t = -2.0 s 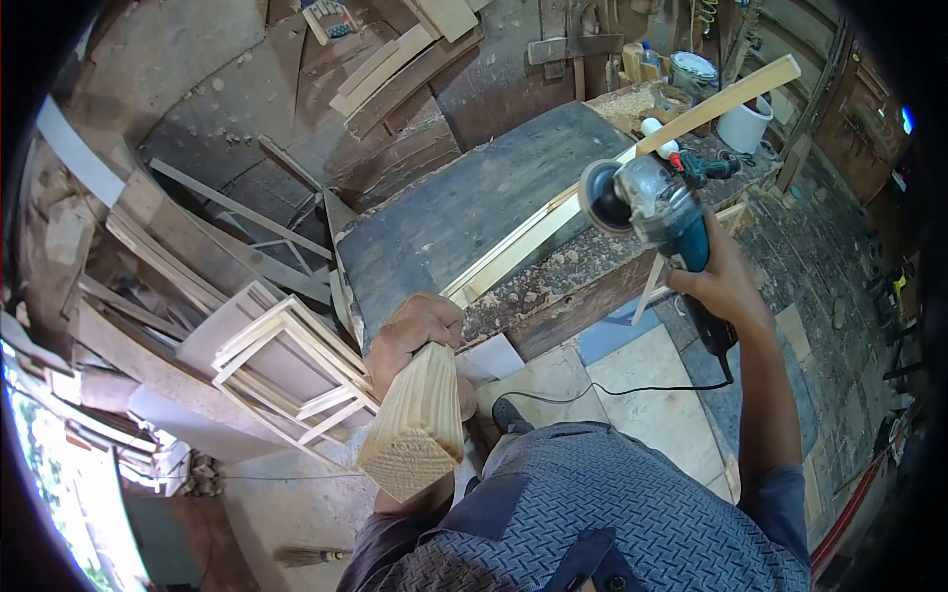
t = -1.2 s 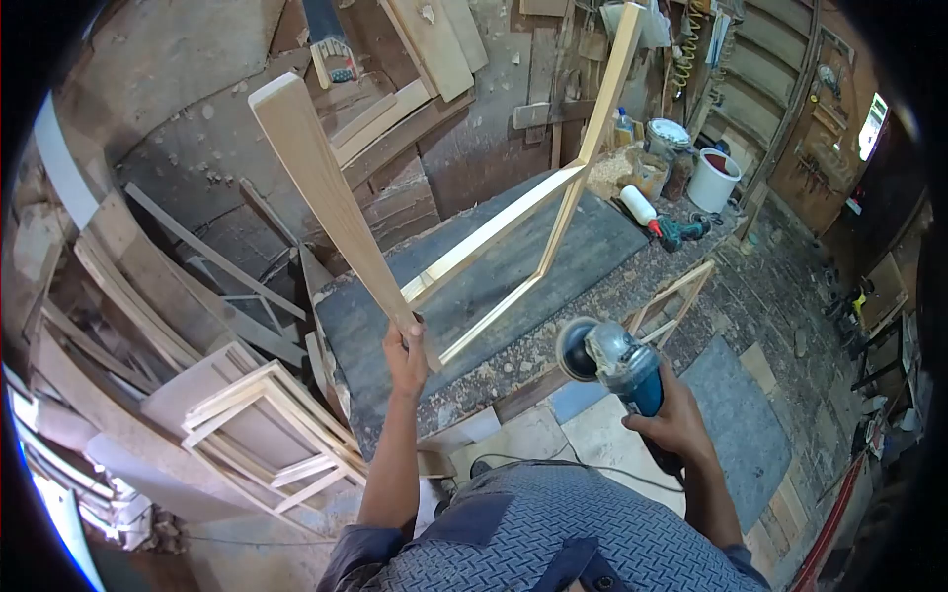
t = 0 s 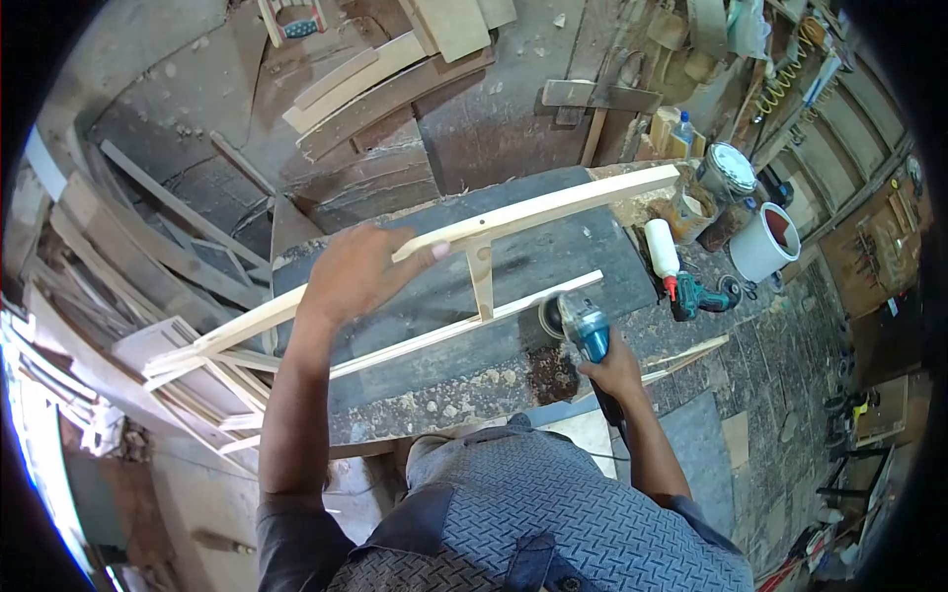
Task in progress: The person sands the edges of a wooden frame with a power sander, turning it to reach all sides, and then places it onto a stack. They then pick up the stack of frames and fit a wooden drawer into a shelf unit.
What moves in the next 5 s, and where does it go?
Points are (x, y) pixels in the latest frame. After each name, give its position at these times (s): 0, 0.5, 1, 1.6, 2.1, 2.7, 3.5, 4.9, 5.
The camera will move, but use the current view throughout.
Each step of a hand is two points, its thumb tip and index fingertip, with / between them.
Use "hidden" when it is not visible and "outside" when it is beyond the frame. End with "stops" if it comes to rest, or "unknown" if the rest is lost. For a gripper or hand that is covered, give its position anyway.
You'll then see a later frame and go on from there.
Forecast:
teal angle grinder sander: (584, 329) (570, 302) (594, 290) (531, 308) (575, 301) (542, 307) (627, 319) (336, 376) (338, 376)
pale wooden frame: (444, 252) (462, 235) (453, 236) (448, 241) (450, 237) (448, 239) (432, 255) (265, 316) (271, 310)
left hand: (442, 250)/(407, 256) (423, 217)/(391, 242) (428, 221)/(400, 242) (431, 224)/(405, 240) (431, 221)/(405, 243) (430, 220)/(402, 251) (429, 230)/(407, 239) (229, 332)/(234, 300) (233, 334)/(234, 299)
right hand: (581, 366)/(606, 328) (576, 336)/(591, 295) (595, 318)/(617, 287) (538, 339)/(556, 293) (579, 337)/(599, 296) (549, 339)/(569, 299) (622, 347)/(636, 319) (345, 407)/(358, 363) (350, 408)/(362, 363)

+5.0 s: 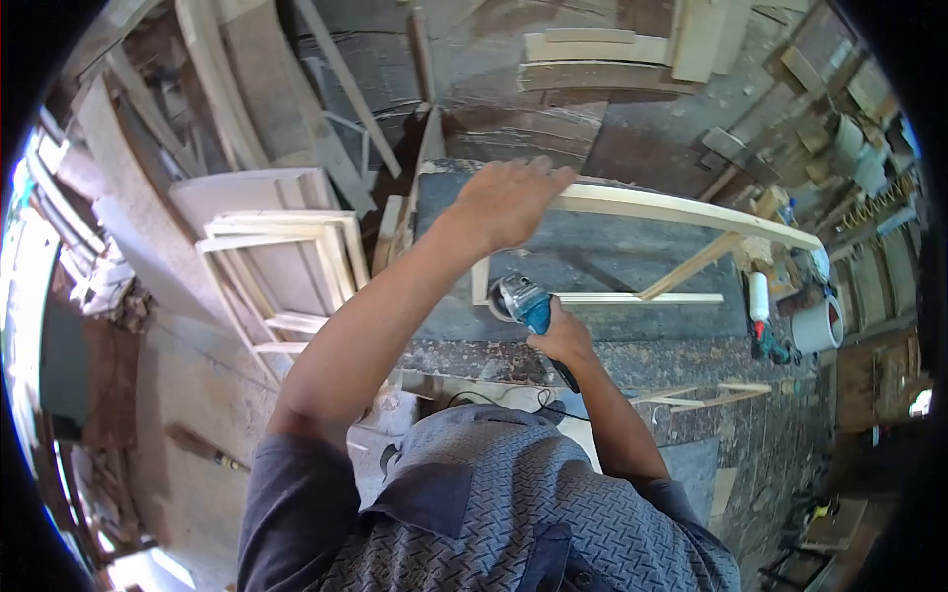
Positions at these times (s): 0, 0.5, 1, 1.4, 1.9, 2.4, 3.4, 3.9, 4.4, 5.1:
teal angle grinder sander: (526, 303) (630, 314) (608, 312) (548, 343) (622, 392) (670, 402) (732, 404) (731, 402) (691, 351) (647, 339)
pale wooden frame: (630, 212) (660, 212) (657, 210) (663, 214) (632, 205) (665, 219) (717, 232) (743, 299) (120, 478) (223, 342)
left hand: (528, 211)/(560, 176) (542, 222)/(564, 176) (544, 219)/(564, 176) (530, 208)/(557, 160) (493, 243)/(462, 200) (493, 282)/(459, 251) (702, 249)/(702, 261) (602, 258)/(628, 226) unknown
right hand: (532, 341)/(555, 299) (620, 342)/(647, 318) (600, 344)/(627, 319) (548, 380)/(574, 340) (604, 424)/(628, 396) (654, 435)/(674, 408) (718, 434)/(729, 411) (721, 421)/(729, 399) (669, 370)/(676, 342) (642, 365)/(652, 338)

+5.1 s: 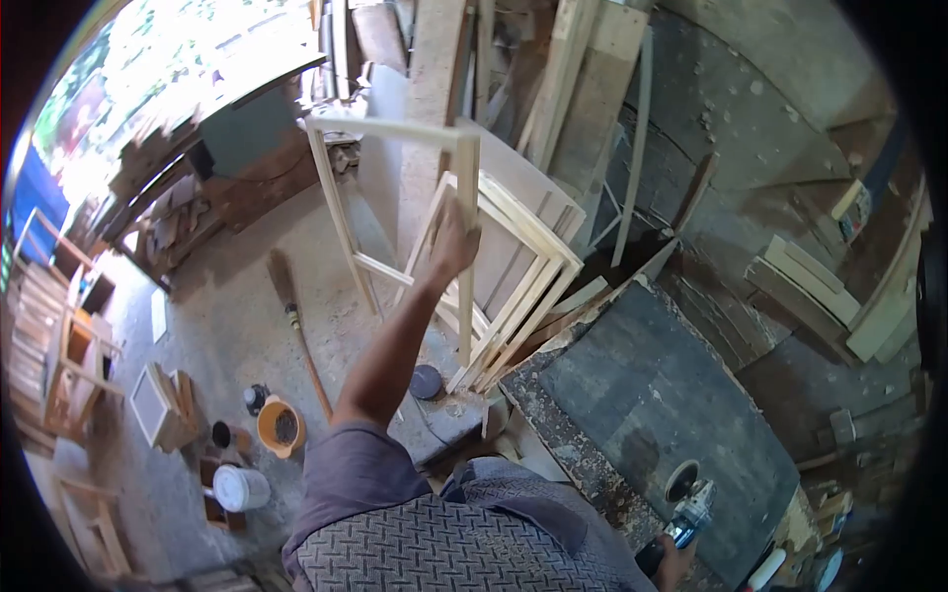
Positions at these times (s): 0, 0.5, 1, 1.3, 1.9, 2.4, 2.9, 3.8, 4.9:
teal angle grinder sander: (684, 521) (677, 519) (659, 588) outside outside hidden hidden outside (678, 493)
pale wooden frame: (437, 252) (495, 251) (490, 269) stops
pale wooden frame: outside outside outside outside outside outside outside (752, 461) (736, 457)
left hand: (476, 228)/(446, 193) (499, 300)/(495, 279) (631, 385)/(645, 352) (661, 507)/(690, 490) outside outside outside (689, 380)/(689, 364) (708, 376)/(703, 394)
right hand: (664, 536)/(687, 523) (648, 530)/(678, 527) (631, 589)/outside outside outside outside outside outside (656, 511)/(682, 509)

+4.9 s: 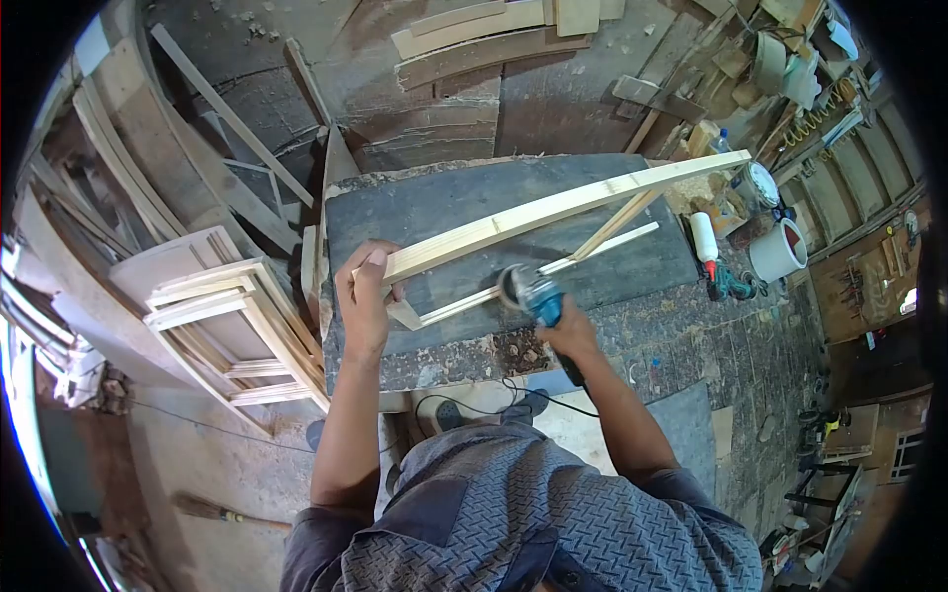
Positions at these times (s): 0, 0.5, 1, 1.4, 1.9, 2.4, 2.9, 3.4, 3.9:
teal angle grinder sander: (539, 299) (577, 278) (486, 311) (457, 317) (485, 323) (573, 283) (553, 287) (557, 331) (680, 258)
pale wooden frame: (548, 222) (538, 220) (531, 218) (537, 222) (540, 219) (547, 202) (539, 204) (538, 185) (561, 177)
left hand: (377, 251)/(404, 259) (376, 250)/(403, 258) (376, 246)/(401, 256) (380, 255)/(402, 269) (378, 250)/(404, 258) (370, 236)/(397, 249) (370, 234)/(397, 245) (356, 233)/(376, 230) (562, 148)/(524, 174)
right hand: (540, 333)/(561, 303) (572, 310)/(594, 288) (491, 345)/(511, 311) (469, 352)/(484, 315) (501, 355)/(516, 317) (570, 315)/(591, 291) (553, 320)/(577, 294) (579, 359)/(575, 328) (679, 285)/(670, 268)

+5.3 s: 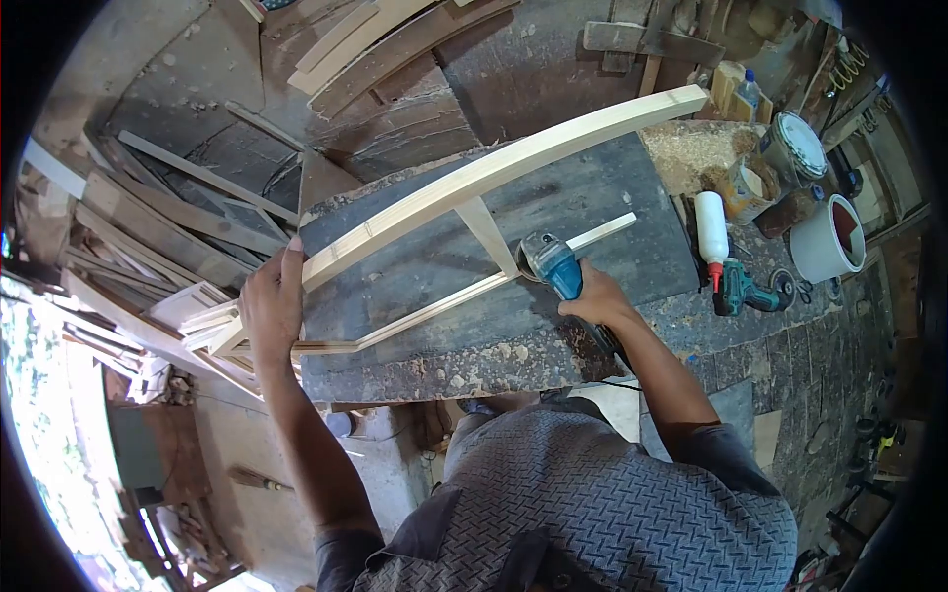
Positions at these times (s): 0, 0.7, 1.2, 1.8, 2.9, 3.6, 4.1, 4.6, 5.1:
teal angle grinder sander: (555, 266) (655, 236) (588, 271) (688, 260) (450, 275) (357, 253) (447, 210) (310, 270) (308, 277)
pale wooden frame: (437, 207) (436, 201) (436, 197) (399, 205) (161, 204) (102, 293) (117, 280) (128, 293) (124, 291)
right hand: (564, 308)/(580, 275) (646, 272)/(665, 246) (596, 314)/(612, 277) (673, 295)/(688, 269) (451, 347)/(472, 277) (370, 310)/(383, 224) (439, 265)/(470, 196) (324, 323)/(332, 244) (325, 333)/(332, 251)

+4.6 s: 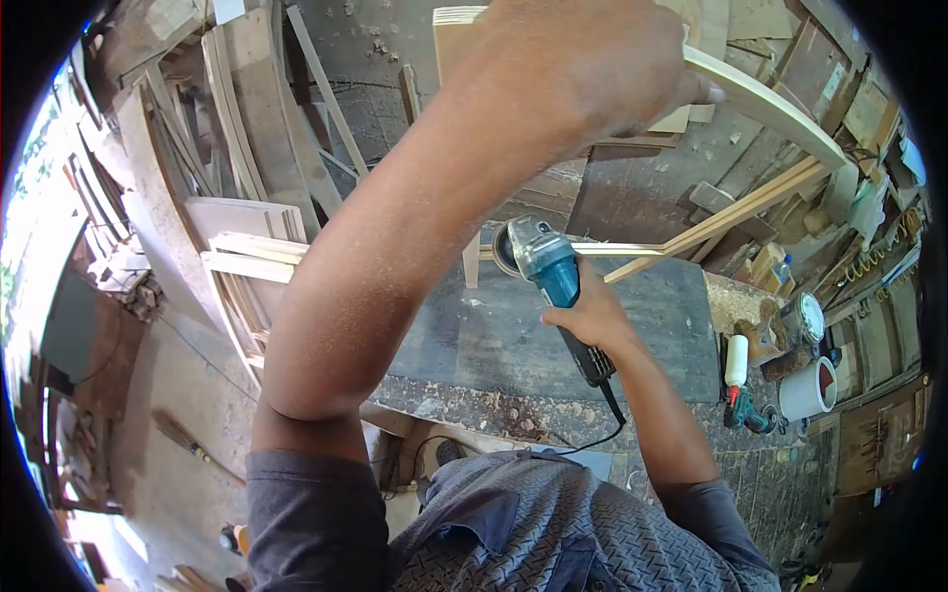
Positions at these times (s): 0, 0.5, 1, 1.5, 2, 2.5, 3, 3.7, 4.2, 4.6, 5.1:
teal angle grinder sander: (548, 266) (544, 271) (658, 280) (657, 271) (580, 276) (693, 373) (672, 430) (563, 358) (642, 345) (634, 345) (551, 352)
pale wooden frame: (615, 163) (619, 158) (624, 139) (620, 137) (612, 143) (605, 131) (602, 192) (585, 263) (593, 263) (573, 270) (556, 276)
left hand: (691, 79)/(618, 56) (685, 71)/(618, 49) (702, 71)/(622, 44) (699, 66)/(617, 41) (697, 62)/(614, 30) (479, 124)/(413, 88) (636, 158)/(630, 117) (615, 254)/(584, 242) (618, 258)/(587, 245) stops
right hand: (546, 317)/(574, 258) (549, 326)/(571, 263) (646, 320)/(669, 278) (646, 304)/(665, 271) (578, 329)/(600, 267) (674, 405)/(693, 375) (655, 458)/(674, 436) (567, 394)/(581, 359) (632, 371)/(648, 347) (626, 373)/(642, 347) (551, 386)/(568, 347)

